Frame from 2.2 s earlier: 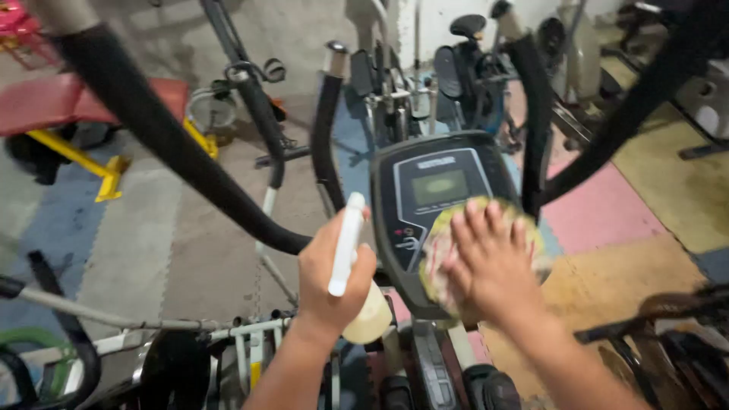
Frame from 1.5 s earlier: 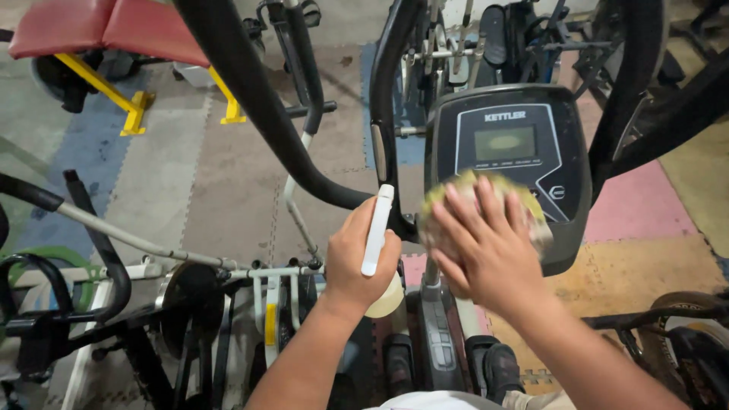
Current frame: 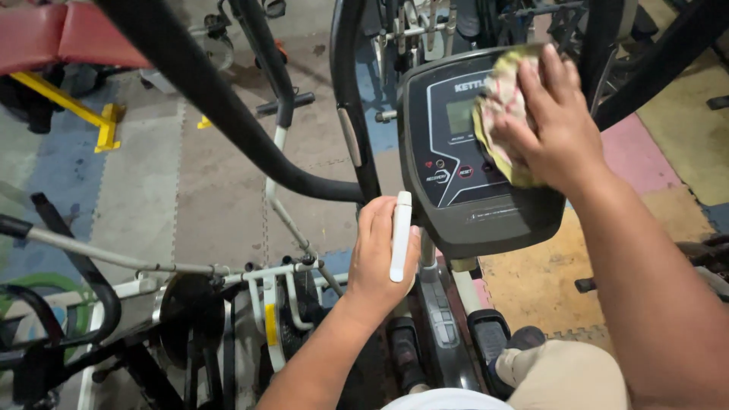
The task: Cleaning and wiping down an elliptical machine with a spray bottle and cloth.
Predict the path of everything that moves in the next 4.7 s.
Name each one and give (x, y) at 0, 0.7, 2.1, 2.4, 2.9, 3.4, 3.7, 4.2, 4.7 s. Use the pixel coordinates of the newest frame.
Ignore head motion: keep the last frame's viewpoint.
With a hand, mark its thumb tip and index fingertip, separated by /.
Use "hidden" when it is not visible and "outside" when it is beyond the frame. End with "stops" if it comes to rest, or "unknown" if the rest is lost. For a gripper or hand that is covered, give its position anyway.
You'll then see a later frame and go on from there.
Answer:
spray bottle with white trigger head: (400, 251) (353, 278) (320, 292) (318, 296) (344, 292) (361, 295) (371, 298) (366, 298) (353, 290)
yellow-green and checkered cloth: (515, 114) (426, 205) (400, 207) (384, 208) (374, 192) (436, 247) (423, 241) (399, 231) (372, 220)
left hand: (413, 232)/(395, 198) (364, 254)/(342, 225) (327, 266)/(307, 243) (325, 271)/(310, 251) (352, 273)/(335, 246) (371, 274)/(361, 251) (381, 286)/(369, 256) (377, 287)/(365, 257) (366, 266)/(354, 248)
right hand: (504, 122)/(524, 66) (407, 236)/(389, 208) (409, 236)/(387, 215) (383, 218)/(382, 200) (364, 202)/(393, 167) (448, 268)/(437, 251) (446, 270)/(431, 252) (446, 273)/(437, 263) (380, 216)/(390, 197)

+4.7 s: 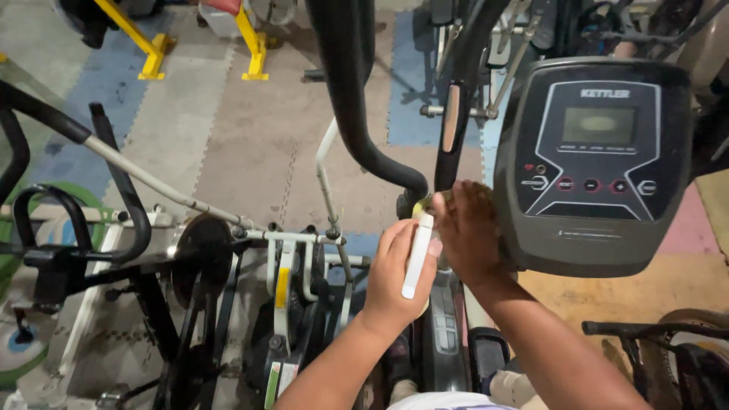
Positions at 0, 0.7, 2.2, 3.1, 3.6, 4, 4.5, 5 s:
spray bottle with white trigger head: (416, 269) (440, 263) (261, 11) (216, 69) (205, 29) (201, 36) (263, 127) (253, 122)
yellow-green and checkered cloth: (433, 205) (639, 232) outside outside outside outside (372, 86) outside
left hand: (436, 249)/(426, 228) (462, 236)/(450, 201) outside outside outside outside (270, 35)/outside (256, 36)/outside
right hand: (442, 203)/(459, 186) (591, 268)/(626, 214) unknown

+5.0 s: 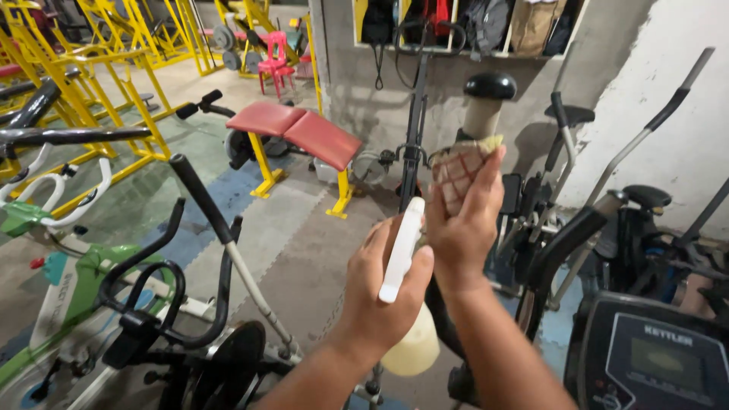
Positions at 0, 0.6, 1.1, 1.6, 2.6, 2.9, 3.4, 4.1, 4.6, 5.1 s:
spray bottle with white trigger head: (404, 294) (421, 316) (425, 384) (418, 409) outside outside outside outside outside outside
yellow-green and checkered cloth: (462, 173) (451, 275) (461, 349) (444, 333) outside (433, 340) (432, 321) outside (475, 397) outside
left hand: (423, 252)/(414, 217) (439, 290)/(433, 260) (441, 363)/(436, 337) (431, 388)/(422, 364) outside/(422, 393) (405, 402)/(392, 376) (409, 404)/(398, 377) outside/(409, 403) outside outside
right hand: (434, 188)/(505, 154) (427, 282)/(465, 260) (454, 355)/(468, 338) (432, 336)/(445, 321) outside/(482, 409) (420, 345)/(435, 319) (414, 314)/(449, 298) outside outside/(455, 392) (449, 398)/(450, 387)

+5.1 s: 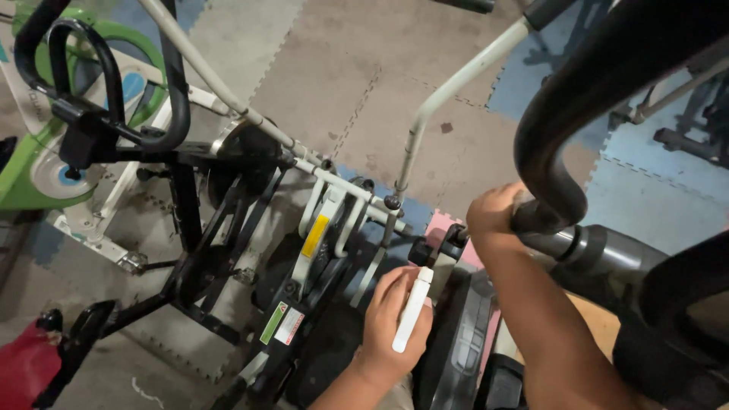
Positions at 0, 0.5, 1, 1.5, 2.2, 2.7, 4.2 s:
spray bottle with white trigger head: (411, 314) (442, 333) (464, 359) (462, 384) outside outside outside
yellow-green and checkered cloth: (513, 251) (498, 277) (536, 223) (522, 155) (559, 111) outside outside
left hand: (425, 302)/(417, 271) (461, 319)/(454, 286) (488, 346)/(482, 305) (493, 358)/(477, 292) outside/(581, 286) (653, 366)/(604, 191) outside
right hand: (487, 220)/(491, 207) (504, 282)/(492, 275) (564, 214)/(574, 186) (649, 99)/(583, 100) (557, 113)/(623, 58) outside outside

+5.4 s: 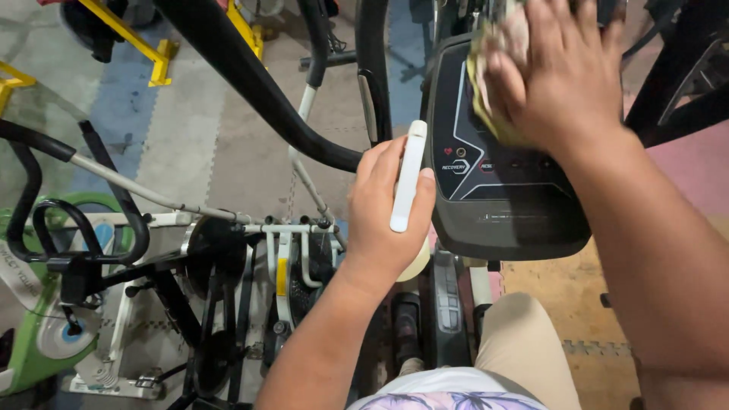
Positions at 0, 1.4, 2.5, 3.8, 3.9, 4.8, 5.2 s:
spray bottle with white trigger head: (408, 205) (414, 225) (576, 228) outside outside outside outside
yellow-green and checkered cloth: (507, 77) (474, 200) (607, 212) hidden hidden outside outside
left hand: (427, 176)/(409, 136) (443, 186)/(435, 147) (663, 192)/(680, 128) unknown
right hand: (502, 65)/(540, 6) (446, 236)/(438, 184) (620, 189)/(628, 160) unknown

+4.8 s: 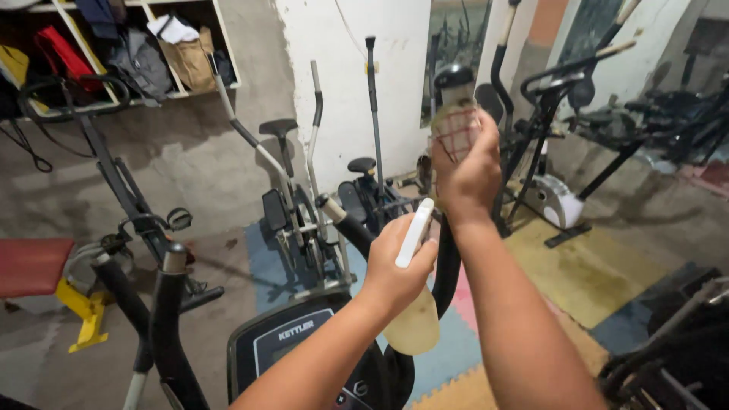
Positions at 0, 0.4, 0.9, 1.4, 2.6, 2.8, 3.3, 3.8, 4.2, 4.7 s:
spray bottle with white trigger head: (412, 282) (421, 320) (425, 357) outside outside outside outside outside outside outside
yellow-green and checkered cloth: (456, 132) (453, 240) (444, 313) (353, 382) outside (335, 406) (337, 405) (350, 409) outside (476, 361)
left hand: (432, 242)/(430, 223) (441, 294)/(435, 267) (443, 327)/(438, 300) outside/(201, 368) outside outside outside outside outside outside
right hand: (436, 142)/(481, 111) (438, 235)/(469, 223) (427, 325)/(422, 319) (313, 398)/(337, 334) outside outside/(308, 377) outside/(318, 364) outside/(327, 368) outside (464, 409)/(453, 407)

